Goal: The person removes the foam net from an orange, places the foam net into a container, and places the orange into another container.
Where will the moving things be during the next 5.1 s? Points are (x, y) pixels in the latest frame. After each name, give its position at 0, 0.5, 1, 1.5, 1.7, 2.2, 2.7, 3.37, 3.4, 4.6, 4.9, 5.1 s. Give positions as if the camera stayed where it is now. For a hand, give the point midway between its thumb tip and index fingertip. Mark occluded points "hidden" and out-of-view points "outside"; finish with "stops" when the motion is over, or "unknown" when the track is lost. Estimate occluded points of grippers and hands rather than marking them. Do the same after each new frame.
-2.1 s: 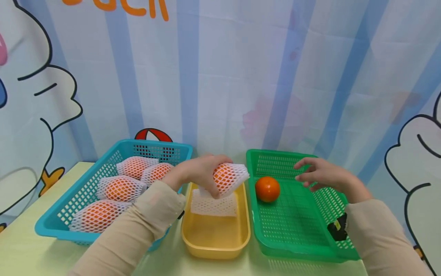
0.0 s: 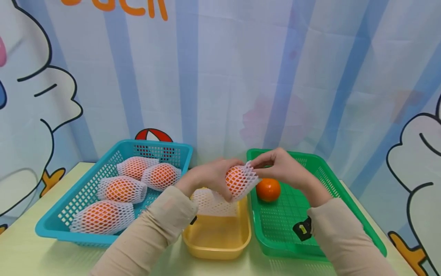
orange: (236, 180) (237, 172) (243, 163) (243, 164) (243, 164) (246, 164) (254, 167) (266, 168) (266, 168) (292, 187) (292, 191) (292, 191)
white foam net: (240, 181) (242, 172) (245, 166) (244, 166) (243, 166) (240, 166) (235, 169) (225, 171) (225, 171) (227, 184) stops
left hand: (238, 179) (239, 170) (243, 162) (241, 163) (238, 164) (231, 165) (224, 166) (212, 167) (212, 167) (213, 175) stops
right hand: (248, 168) (247, 164) (241, 161) (242, 161) (241, 161) (241, 162) (250, 164) (261, 162) (262, 162) (283, 180) stops

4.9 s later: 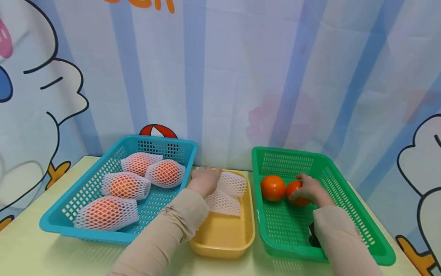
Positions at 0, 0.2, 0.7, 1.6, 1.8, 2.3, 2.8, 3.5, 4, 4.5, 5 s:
white foam net: (165, 173) (165, 173) (165, 173) (165, 173) (165, 173) (165, 173) (165, 173) (165, 173) (165, 173) (173, 174) (175, 173)
left hand: (217, 173) (216, 172) (220, 169) (191, 160) (177, 164) (161, 169) (162, 169) (164, 161) (170, 161) (174, 169) (177, 170)
right hand: (287, 183) (288, 183) (288, 177) (320, 172) (329, 180) (342, 195) (343, 202) stops

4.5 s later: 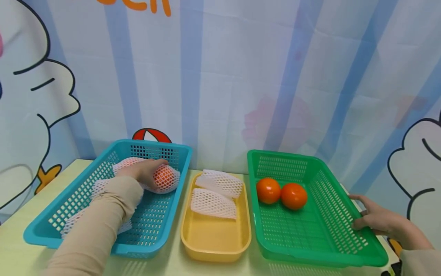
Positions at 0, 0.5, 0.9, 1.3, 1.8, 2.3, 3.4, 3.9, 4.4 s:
orange: (163, 178) (165, 177) (165, 177) (162, 172) (162, 168) (160, 166) (166, 160) (172, 160) (179, 159)
white foam net: (166, 179) (169, 178) (168, 178) (165, 173) (166, 169) (163, 167) (170, 160) (175, 161) (182, 159)
left hand: (168, 174) (171, 174) (170, 174) (167, 169) (168, 166) (167, 163) (173, 157) (178, 157) (185, 157)
right hand: (341, 205) (341, 205) (341, 205) (341, 205) (341, 205) (341, 205) (340, 202) (341, 196) (340, 188)

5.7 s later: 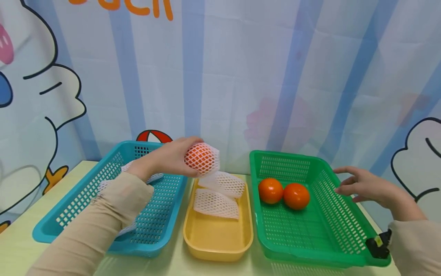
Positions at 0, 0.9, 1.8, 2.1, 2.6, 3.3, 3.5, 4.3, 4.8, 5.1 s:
orange: (199, 158) (212, 160) (220, 162) (223, 164) (227, 166) (231, 167) (233, 167) (237, 169) stops
white foam net: (203, 159) (216, 161) (224, 163) (226, 165) (230, 167) (235, 168) (235, 168) (241, 169) stops
left hand: (204, 156) (216, 157) (223, 159) (225, 161) (228, 162) (233, 163) (234, 164) (238, 165) (241, 166) (242, 164)
right hand: (325, 177) (313, 174) (295, 168) (290, 167) (282, 166) (273, 166) (270, 166) (259, 167) (254, 165) (252, 162)

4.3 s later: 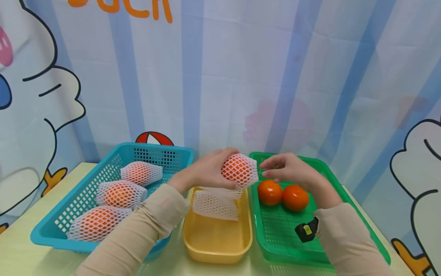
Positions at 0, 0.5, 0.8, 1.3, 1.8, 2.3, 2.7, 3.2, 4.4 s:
orange: (236, 170) (238, 170) (238, 168) (242, 164) (245, 163) (247, 164) (249, 165) (254, 168) (274, 197)
white foam net: (240, 170) (241, 171) (241, 169) (242, 165) (241, 164) (236, 164) (235, 166) (232, 167) (224, 196)
left hand: (237, 166) (240, 168) (241, 165) (242, 161) (240, 160) (231, 164) (229, 166) (226, 165) (218, 183)
right hand: (258, 168) (253, 166) (251, 163) (244, 163) (245, 160) (247, 160) (247, 161) (250, 161) (265, 189)

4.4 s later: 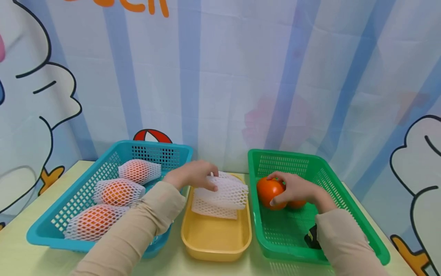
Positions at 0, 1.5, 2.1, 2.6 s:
orange: (273, 194) (290, 211) (299, 215) (299, 215)
white foam net: (223, 193) (221, 207) (216, 230) (216, 230)
left hand: (217, 180) (207, 180) (191, 177) unknown
right hand: (264, 186) (272, 187) (299, 184) unknown

